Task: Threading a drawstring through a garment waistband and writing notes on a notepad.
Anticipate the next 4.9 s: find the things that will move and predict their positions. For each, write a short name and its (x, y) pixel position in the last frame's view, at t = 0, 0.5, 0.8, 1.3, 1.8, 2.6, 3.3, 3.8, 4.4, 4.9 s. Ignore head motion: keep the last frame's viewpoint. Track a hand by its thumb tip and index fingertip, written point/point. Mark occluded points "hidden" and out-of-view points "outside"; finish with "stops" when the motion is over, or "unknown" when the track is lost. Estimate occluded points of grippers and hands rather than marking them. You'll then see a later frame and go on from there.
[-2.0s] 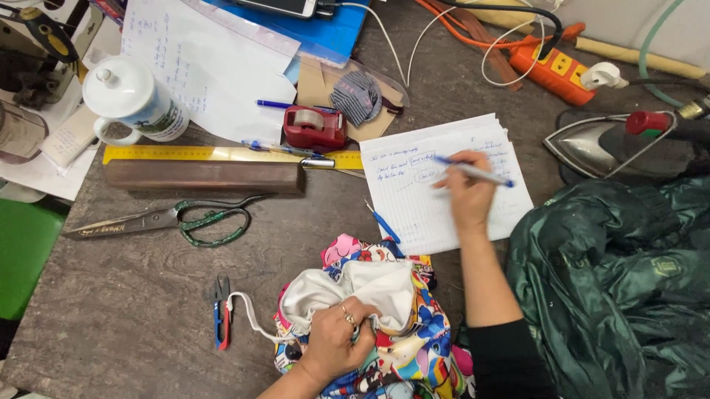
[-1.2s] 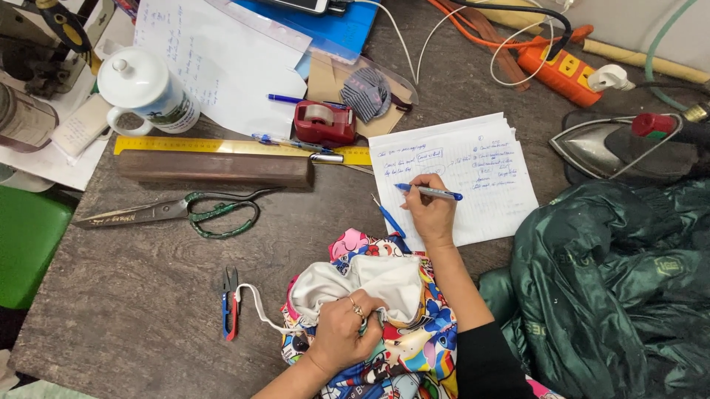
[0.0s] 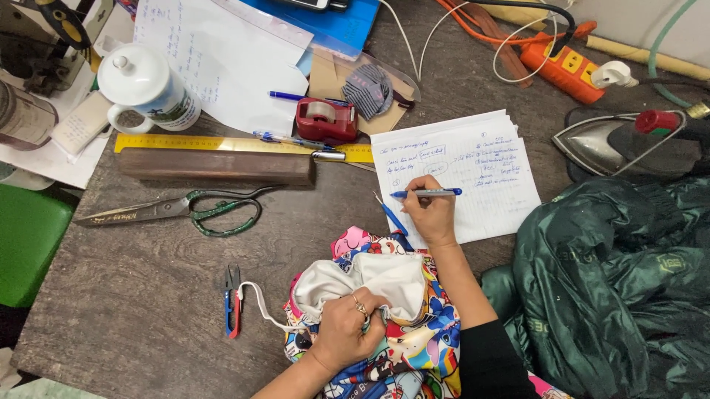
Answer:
blue and grey ballpoint pen: (427, 193) (432, 191) (435, 191) (434, 192) (439, 192) (444, 190) (440, 191) (447, 191) stops
right hand: (411, 191)/(410, 190) (414, 190)/(414, 190) (416, 189)/(416, 191) (419, 189)/(418, 191) (423, 189)/(421, 190) (428, 188)/(426, 189) (425, 188)/(423, 189) (432, 189)/(429, 189) stops

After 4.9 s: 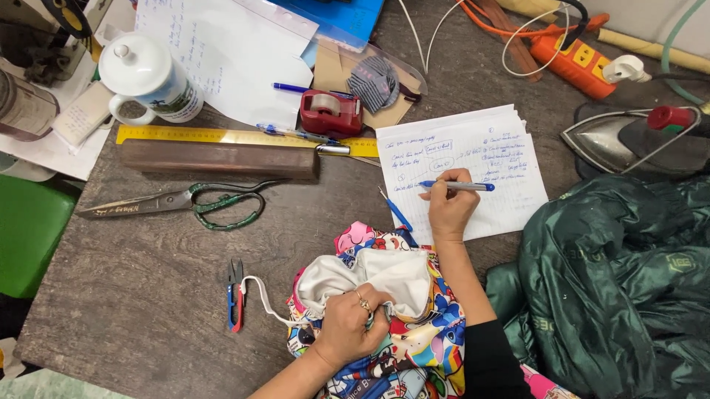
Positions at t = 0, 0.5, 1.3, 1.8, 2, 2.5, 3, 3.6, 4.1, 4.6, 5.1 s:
blue and grey ballpoint pen: (457, 185) (450, 187) (448, 188) (460, 189) (472, 187) (464, 188) (464, 187) (447, 195) (442, 194) (446, 193) (448, 193)
right hand: (442, 182)/(437, 182) (434, 183)/(432, 183) (434, 186)/(431, 186) (446, 187)/(440, 186) (454, 177)/(454, 178) (447, 183)/(447, 184) (447, 183)/(446, 185) (429, 191)/(430, 192) stops

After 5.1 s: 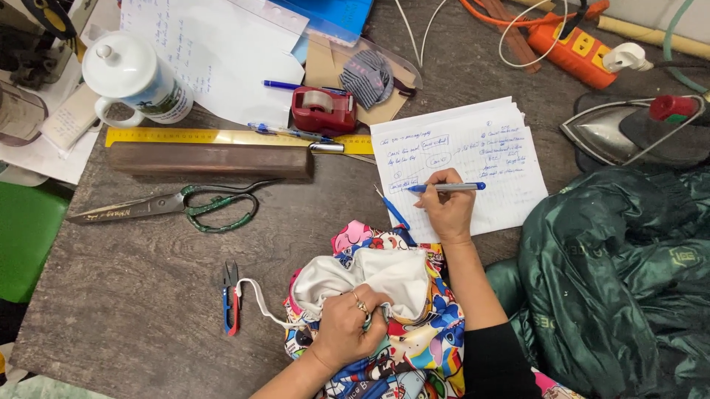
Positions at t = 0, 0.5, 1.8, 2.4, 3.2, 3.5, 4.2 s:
blue and grey ballpoint pen: (447, 187) (451, 187) (454, 185) (457, 186) (463, 185) (467, 183) (514, 214)
right hand: (429, 185)/(429, 187) (432, 185)/(432, 186) (436, 183)/(435, 185) (440, 181)/(439, 184) (447, 180)/(444, 183) (451, 176)/(448, 177) (505, 200)/(498, 194)

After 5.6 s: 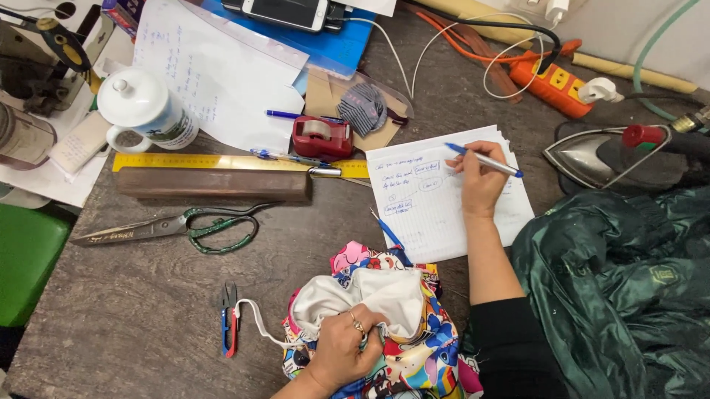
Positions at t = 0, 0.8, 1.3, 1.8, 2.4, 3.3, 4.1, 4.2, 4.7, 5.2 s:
blue and grey ballpoint pen: (484, 160) (466, 162) (465, 162) (466, 162) (573, 165) (479, 173) (538, 195) (538, 195) (548, 168) (518, 168)
right hand: (470, 149)/(468, 150) (454, 158)/(452, 157) (452, 159)/(450, 159) (453, 158)/(451, 159) (560, 150)/(560, 151) (466, 164)/(464, 162) (527, 188)/(526, 185) (527, 188)/(526, 185) (535, 161)/(536, 158) (506, 163)/(505, 162)

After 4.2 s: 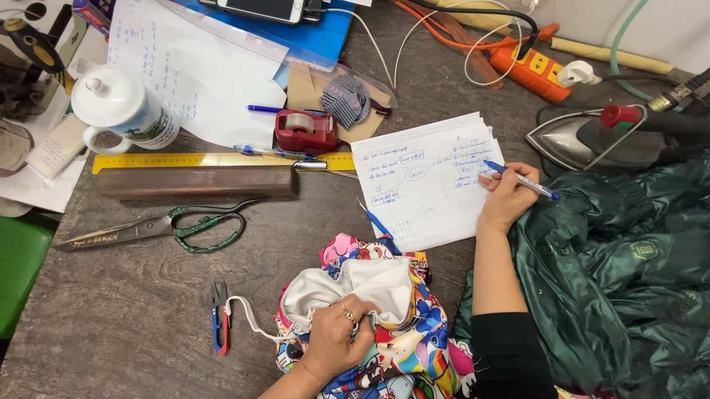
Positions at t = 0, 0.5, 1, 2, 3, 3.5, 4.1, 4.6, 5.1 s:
blue and grey ballpoint pen: (520, 180) (529, 152) (501, 154) (507, 153) (523, 151) (479, 162) (493, 161) (486, 162) (535, 162)
right hand: (510, 173)/(509, 170) (516, 146)/(517, 143) (488, 149)/(488, 149) (494, 147)/(494, 146) (512, 145)/(513, 142) (464, 158)/(464, 157) (477, 158)/(475, 160) (471, 160)/(470, 162) (522, 155)/(526, 152)

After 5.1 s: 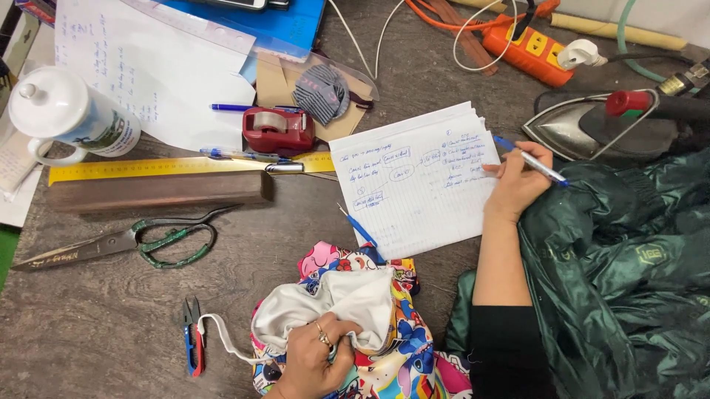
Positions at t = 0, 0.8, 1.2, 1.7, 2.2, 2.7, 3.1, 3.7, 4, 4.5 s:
blue and grey ballpoint pen: (530, 161) (507, 163) (498, 162) (498, 176) (498, 175) (505, 171) (504, 171) (502, 174) (502, 174) (520, 179)
right hand: (516, 152)/(520, 149) (495, 157)/(492, 156) (484, 152)/(483, 150) (481, 171)/(478, 170) (482, 171)/(479, 171) (490, 162)/(491, 161) (489, 163)/(488, 163) (484, 171)/(481, 172) (484, 171)/(481, 172) (507, 173)/(503, 172)

